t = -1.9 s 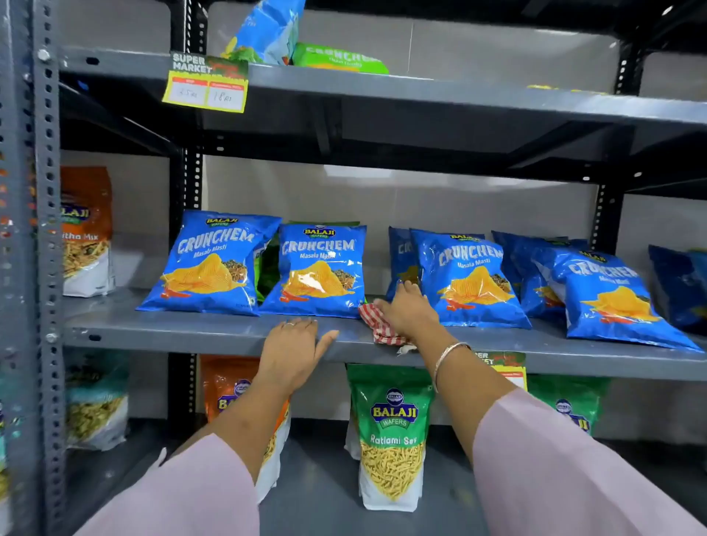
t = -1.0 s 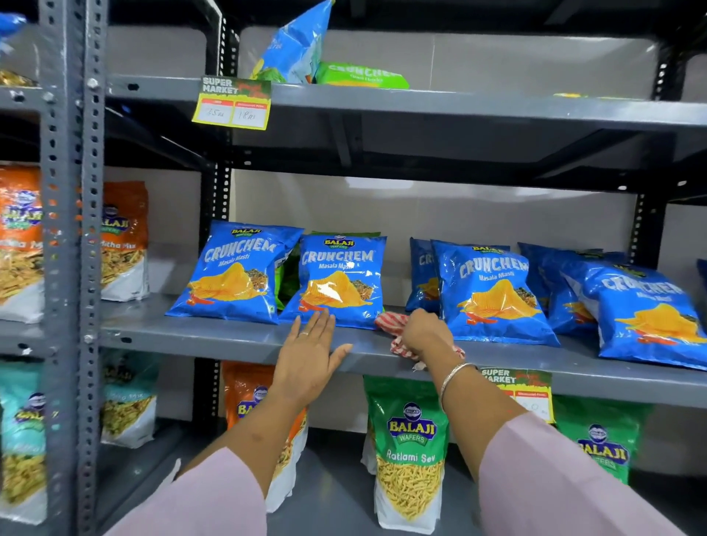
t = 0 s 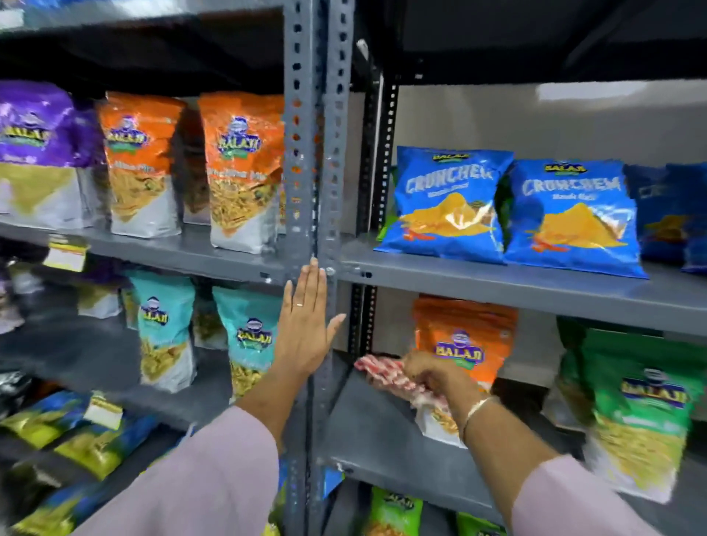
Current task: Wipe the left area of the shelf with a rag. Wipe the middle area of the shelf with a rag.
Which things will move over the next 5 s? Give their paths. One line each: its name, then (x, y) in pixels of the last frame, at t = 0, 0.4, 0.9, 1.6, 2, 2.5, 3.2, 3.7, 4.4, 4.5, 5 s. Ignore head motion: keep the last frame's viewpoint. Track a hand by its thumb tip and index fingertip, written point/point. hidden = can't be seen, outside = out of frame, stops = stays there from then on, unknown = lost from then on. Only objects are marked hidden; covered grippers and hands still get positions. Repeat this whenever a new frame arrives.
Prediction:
red and white checked rag: (407, 374) (389, 393) (389, 394) (360, 390) (370, 459) (370, 468) (366, 387) (370, 377) (414, 460) (432, 464) (495, 481)
left hand: (340, 310)/(318, 267) (341, 308)/(319, 265) (339, 305)/(318, 269) (337, 306)/(317, 271) (339, 303)/(318, 268) (340, 301)/(316, 267) (337, 306)/(315, 271) (337, 308)/(316, 272) (338, 312)/(316, 275) (365, 355)/(347, 311) (443, 462)/(421, 444)

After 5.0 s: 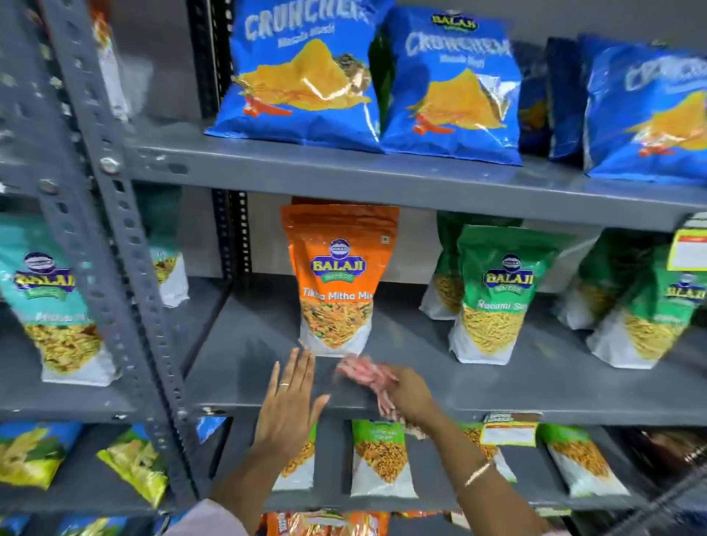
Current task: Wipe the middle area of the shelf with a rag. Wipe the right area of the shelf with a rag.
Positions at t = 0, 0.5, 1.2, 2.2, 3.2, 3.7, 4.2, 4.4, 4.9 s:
red and white checked rag: (376, 385) (411, 334) (384, 314) (417, 423) (420, 378) (505, 387) (582, 371) (573, 359) (524, 321)
left hand: (324, 381)/(303, 365) (341, 378)/(317, 378) (334, 390)/(319, 375) (332, 391)/(317, 380) (335, 392)/(316, 384) (445, 391)/(413, 365) (534, 392)/(493, 391) (532, 394)/(493, 388) (527, 403)/(496, 380)
right hand: (377, 377)/(369, 368) (397, 344)/(424, 321) (377, 311)/(376, 294) (419, 418)/(397, 410) (426, 398)/(407, 363) (524, 395)/(490, 376) (581, 375)/(574, 351) (562, 357)/(568, 338) (520, 310)/(514, 302)

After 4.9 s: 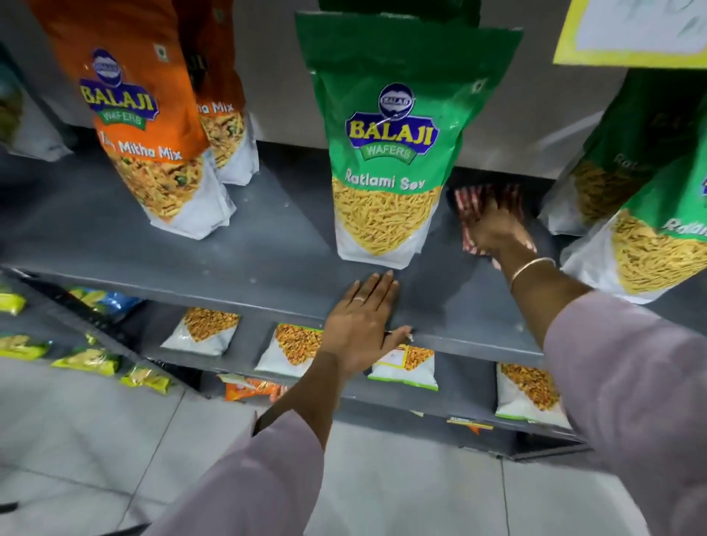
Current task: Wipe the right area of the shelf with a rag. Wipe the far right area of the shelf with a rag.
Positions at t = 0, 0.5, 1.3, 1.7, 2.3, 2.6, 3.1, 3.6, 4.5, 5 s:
red and white checked rag: (486, 216) (460, 214) (477, 272) (484, 347) (491, 265) (484, 245) (492, 214) (552, 319) outside outside
left hand: (404, 321)/(387, 287) (409, 310)/(387, 286) (405, 309)/(381, 295) (398, 318)/(383, 292) (399, 318)/(387, 289) (400, 316)/(387, 285) (401, 316)/(388, 288) (404, 307)/(380, 298) (602, 327)/(527, 317) (577, 337)/(531, 310)
right hand: (476, 199)/(486, 189) (441, 205)/(443, 179) (471, 271)/(464, 247) (492, 352)/(461, 327) (471, 264)/(483, 235) (466, 239)/(481, 217) (467, 204)/(489, 196) (550, 307)/(542, 295) outside unknown

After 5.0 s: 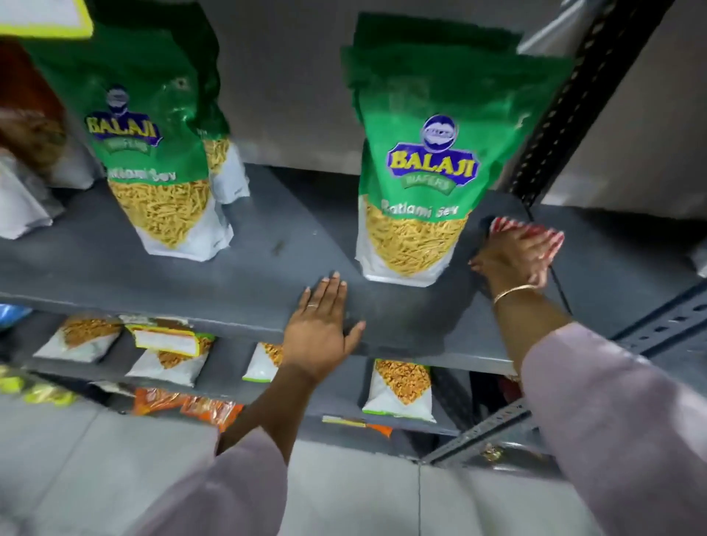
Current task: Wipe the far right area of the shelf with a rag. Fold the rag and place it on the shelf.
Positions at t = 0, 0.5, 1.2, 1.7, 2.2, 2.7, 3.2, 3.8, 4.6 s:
red and white checked rag: (506, 275) (482, 233) (481, 375) (452, 358) (507, 284) (489, 229) (483, 296) (379, 343) (292, 311)
left hand: (356, 319)/(333, 297) (354, 317)/(334, 290) (358, 319)/(333, 298) (359, 317)/(335, 292) (359, 312)/(336, 293) (356, 316)/(337, 291) (354, 322)/(334, 303) (337, 307)/(325, 303) (286, 281)/(293, 269)

